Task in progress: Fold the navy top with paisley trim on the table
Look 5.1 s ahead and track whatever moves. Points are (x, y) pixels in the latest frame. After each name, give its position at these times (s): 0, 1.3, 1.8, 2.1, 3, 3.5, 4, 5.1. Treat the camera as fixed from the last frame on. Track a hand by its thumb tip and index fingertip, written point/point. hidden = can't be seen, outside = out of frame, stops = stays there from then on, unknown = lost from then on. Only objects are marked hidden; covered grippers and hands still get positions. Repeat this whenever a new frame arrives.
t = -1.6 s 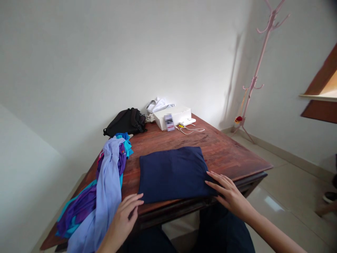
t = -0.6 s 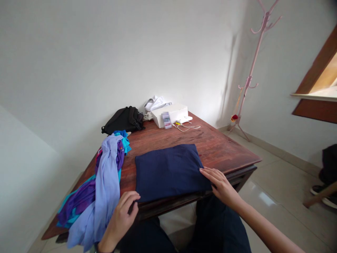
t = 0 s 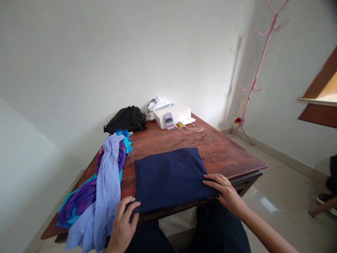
navy top with paisley trim: (172, 180) (167, 160) stops
left hand: (133, 210)/(139, 203) (142, 144)/(141, 144) (145, 145)/(145, 145) (145, 146)/(144, 145) (147, 146)/(147, 143) (144, 143)/(146, 143) unknown
right hand: (216, 189)/(202, 180) (184, 135)/(185, 136) (185, 138)/(187, 137) (183, 136)/(184, 135) (180, 136)/(181, 134) (181, 135)/(181, 133) stops

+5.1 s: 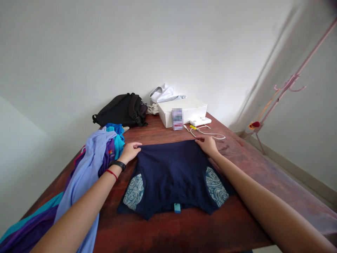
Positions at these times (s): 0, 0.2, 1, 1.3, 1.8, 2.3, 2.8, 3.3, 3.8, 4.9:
left hand: (141, 149)/(142, 145) (141, 149)/(143, 143) (166, 166)/(162, 147) (169, 170)/(164, 151) (182, 190)/(184, 168) (170, 166)/(161, 154) (158, 156)/(152, 147) (158, 156)/(152, 147) unknown
right hand: (196, 141)/(196, 139) (196, 141)/(195, 141) (181, 156)/(179, 145) (182, 157)/(179, 146) unknown

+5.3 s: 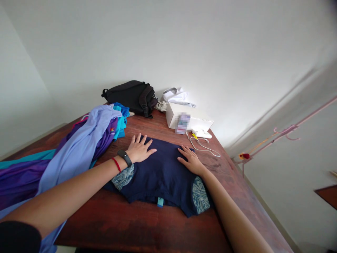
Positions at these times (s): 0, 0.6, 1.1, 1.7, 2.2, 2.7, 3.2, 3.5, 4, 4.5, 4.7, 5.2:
left hand: (157, 150)/(153, 140) (168, 168)/(172, 156) (168, 168)/(172, 156) unknown
right hand: (178, 158)/(178, 149) (178, 157)/(178, 147) (178, 157)/(177, 147) (178, 157)/(177, 147) (178, 157)/(177, 147) (178, 157)/(177, 148) (178, 157)/(178, 148) (188, 149)/(189, 146) (192, 149)/(193, 146) (193, 150)/(192, 149) stops

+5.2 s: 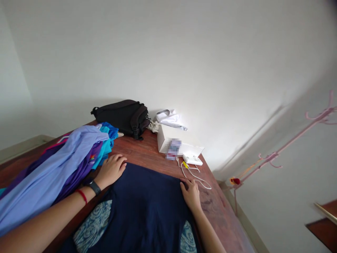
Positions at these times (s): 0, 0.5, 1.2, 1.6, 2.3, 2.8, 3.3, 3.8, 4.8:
navy top with paisley trim: (146, 212) (151, 202) (152, 198) (149, 206) (143, 223) (146, 229) (147, 226) (137, 251) outside
left hand: (124, 163)/(126, 160) (124, 163)/(126, 159) (124, 162)/(126, 159) (125, 162)/(127, 160) (128, 164)/(130, 162) (130, 169)/(134, 166) (127, 167)/(130, 162) (107, 189)/(117, 179) outside
right hand: (183, 182)/(181, 179) (182, 184)/(179, 179) (181, 184)/(179, 179) (182, 184)/(180, 180) outside/(178, 239) outside outside/(177, 246) outside/(187, 229) outside

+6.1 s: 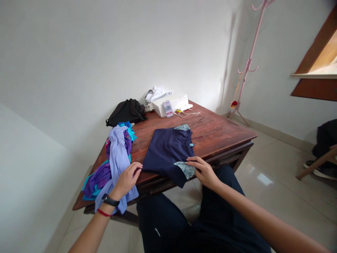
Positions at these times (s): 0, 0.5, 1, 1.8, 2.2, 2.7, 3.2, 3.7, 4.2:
left hand: (140, 170)/(143, 169) (159, 176)/(161, 167) (166, 168)/(167, 167) (164, 171)/(168, 166) (157, 174)/(169, 171) (154, 177)/(162, 170) (144, 177)/(148, 171) (144, 181)/(148, 179) (143, 173)/(145, 169)
right hand: (196, 169)/(185, 165) (195, 165)/(187, 162) (194, 161)/(189, 159) (188, 165)/(180, 162) (192, 180)/(186, 178) (186, 175)/(188, 173) (190, 174)/(190, 170) (200, 174)/(196, 167) (209, 155)/(207, 153)

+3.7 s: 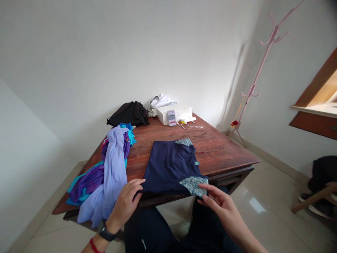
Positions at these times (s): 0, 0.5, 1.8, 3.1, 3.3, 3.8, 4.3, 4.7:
navy top with paisley trim: (171, 168) (170, 167) (168, 159) (175, 160) (174, 160) (170, 160) stops
left hand: (139, 191)/(143, 190) (141, 183)/(144, 180) (152, 150)/(153, 149) (173, 159)/(174, 153) (182, 151)/(181, 149) (189, 146)/(181, 141) (189, 150)/(182, 142) (185, 150)/(183, 143)
right hand: (203, 195)/(198, 186) (215, 176)/(211, 173) (175, 148)/(174, 142) (198, 162)/(202, 163) (198, 163)/(200, 158) (198, 163)/(197, 160) (201, 162)/(197, 162) (177, 155)/(177, 148)

